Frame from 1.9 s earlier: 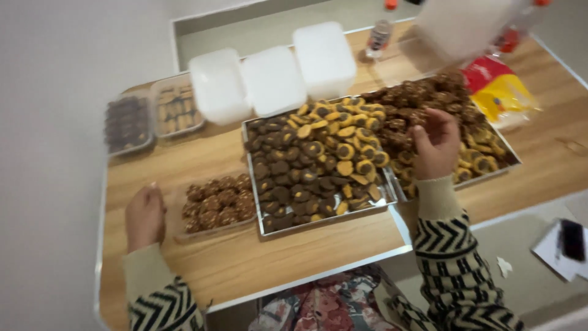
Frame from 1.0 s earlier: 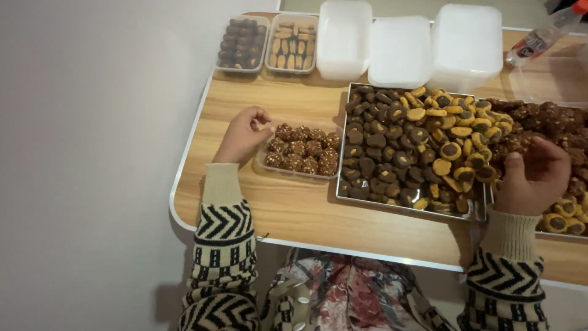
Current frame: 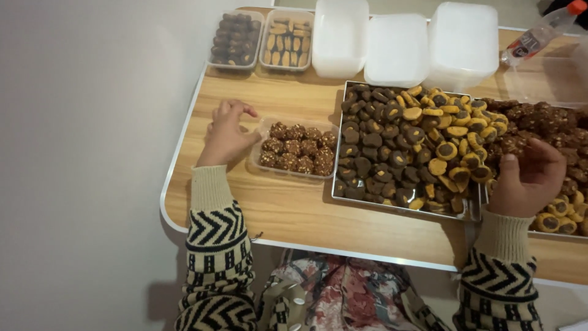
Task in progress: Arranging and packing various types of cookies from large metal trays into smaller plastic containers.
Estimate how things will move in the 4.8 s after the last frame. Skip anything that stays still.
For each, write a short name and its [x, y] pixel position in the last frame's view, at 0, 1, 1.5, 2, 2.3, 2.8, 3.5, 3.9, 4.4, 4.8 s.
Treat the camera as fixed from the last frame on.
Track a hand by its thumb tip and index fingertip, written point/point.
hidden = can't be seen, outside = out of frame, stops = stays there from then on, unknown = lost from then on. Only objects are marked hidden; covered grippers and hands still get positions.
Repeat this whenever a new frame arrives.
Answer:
nut-coated chocolate cookie: [514, 144] [394, 182] [398, 183] [375, 160] [267, 114] [266, 123] [264, 136] [264, 131] [267, 135] [272, 134]
left hand: [264, 134]/[259, 118] [389, 186]/[384, 170] [390, 187]/[386, 177] [376, 172]/[369, 158] [268, 117]/[264, 121] [276, 136]/[267, 136] [278, 141]/[267, 136] [277, 137]/[271, 129] [276, 139]/[278, 124] [282, 140]/[281, 123]
right hand: [512, 154]/[529, 145] [406, 191]/[416, 166] [407, 192]/[419, 169] [408, 190]/[428, 158] [422, 183]/[440, 154] [425, 179]/[443, 150] [426, 180]/[444, 151] [431, 178]/[443, 154] [432, 177]/[449, 152] [431, 177]/[448, 153]

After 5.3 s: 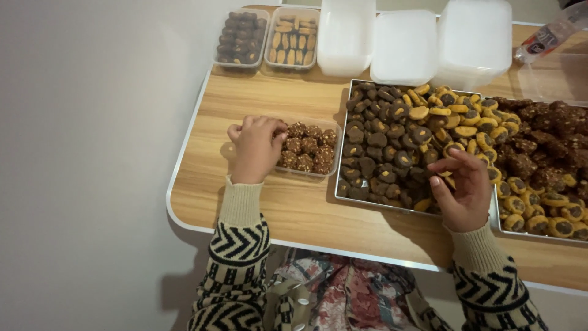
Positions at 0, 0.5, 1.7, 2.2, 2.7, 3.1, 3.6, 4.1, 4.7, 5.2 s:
left hand: [287, 138]/[287, 129] [277, 132]/[281, 121] [263, 124]/[260, 129] [262, 124]/[258, 141] [257, 130]/[250, 138] [248, 126]/[246, 136] [247, 125]/[245, 137] [251, 125]/[250, 139] [251, 126]/[250, 137] [250, 120]/[249, 144]
right hand: [435, 176]/[451, 153] [435, 176]/[450, 153] [437, 176]/[449, 154] [440, 176]/[452, 155] [571, 153]/[587, 144] [520, 163]/[526, 154] [541, 158]/[573, 140] [531, 157]/[557, 138] [515, 162]/[531, 146] [534, 148]/[565, 138]

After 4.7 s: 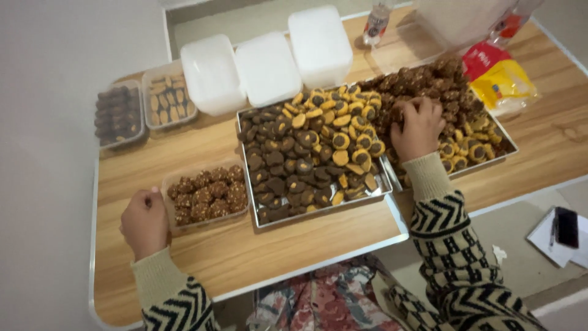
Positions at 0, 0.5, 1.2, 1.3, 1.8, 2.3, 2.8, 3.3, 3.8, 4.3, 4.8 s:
nut-coated chocolate cookie: hidden [401, 104] [343, 131] [320, 144] [303, 181] [297, 183] [176, 175] [161, 201] hidden hidden hidden
left hand: [155, 191]/[161, 202] [149, 187]/[159, 210] [165, 182]/[172, 193] [201, 183]/[205, 194] [293, 198]/[280, 181] [290, 195]/[287, 179] [184, 181]/[179, 183] [168, 207]/[158, 212] [170, 203]/[160, 205] [168, 201]/[167, 206] [171, 201]/[171, 207]
right hand: [396, 125]/[399, 108] [392, 113]/[407, 97] [352, 127]/[352, 111] [328, 145]/[327, 127] [310, 184]/[309, 170] [311, 185]/[308, 172] [314, 174]/[310, 168] stops

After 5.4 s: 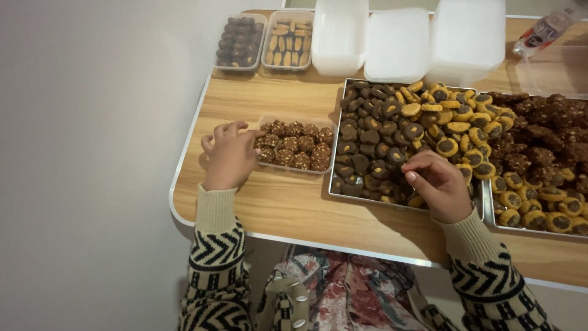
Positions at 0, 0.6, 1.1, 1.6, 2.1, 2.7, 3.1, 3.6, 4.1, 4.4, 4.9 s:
nut-coated chocolate cookie: [259, 142] hidden hidden [253, 130] [256, 130] [260, 131] hidden hidden hidden hidden hidden
left hand: [257, 152]/[261, 136] [263, 152]/[270, 137] [263, 146]/[260, 132] [260, 139]/[253, 126] [270, 137]/[261, 130] [267, 138]/[262, 129] [259, 143]/[261, 131] [256, 136]/[254, 125] [255, 130]/[253, 135] [255, 131]/[251, 129] [260, 132]/[254, 135]

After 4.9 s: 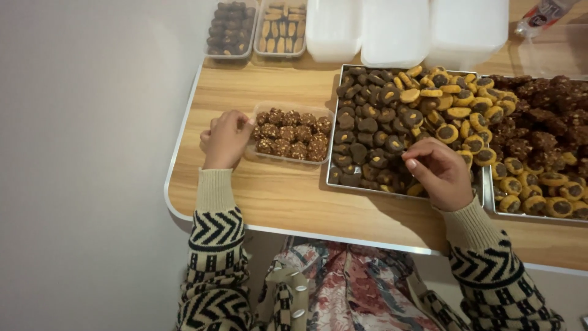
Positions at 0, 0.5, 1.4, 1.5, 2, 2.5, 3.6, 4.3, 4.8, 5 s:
nut-coated chocolate cookie: hidden hidden hidden hidden [398, 175] outside hidden hidden hidden hidden
left hand: [254, 122]/[249, 125] [253, 136]/[247, 117] [251, 145]/[259, 129] [287, 151]/[294, 136] [392, 182]/[403, 171] [267, 108]/[275, 100] [232, 99]/[228, 105] [219, 101]/[223, 109] [209, 92]/[220, 108] [208, 93]/[218, 108]
right hand: [406, 161]/[404, 156] [406, 160]/[404, 156] [412, 163]/[404, 161] [405, 165]/[399, 160] [402, 179]/[398, 170] outside [548, 132]/[558, 131] outside [567, 130]/[570, 109] [581, 128]/outside

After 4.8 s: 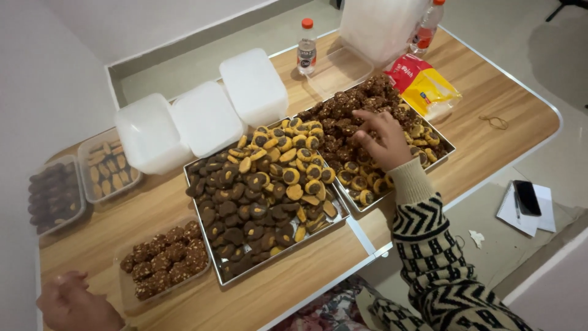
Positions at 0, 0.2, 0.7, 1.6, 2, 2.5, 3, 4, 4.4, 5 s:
left hand: [54, 273]/[83, 276] [53, 276]/[81, 277] [57, 278]/[86, 277] [56, 276]/[85, 280] [60, 275]/[86, 278] [60, 276]/[84, 277] [60, 277]/[89, 281] [137, 202]/[133, 201] [214, 156]/[210, 153] [233, 146]/[227, 138]
right hand: [359, 130]/[356, 113] [363, 125]/[368, 95] [393, 123]/[388, 124] [365, 134]/[364, 126] [349, 146]/[360, 130] [344, 157]/[351, 145] [361, 130]/[369, 124] [375, 120]/[379, 122] [382, 115]/[384, 120] [380, 115]/[382, 120]

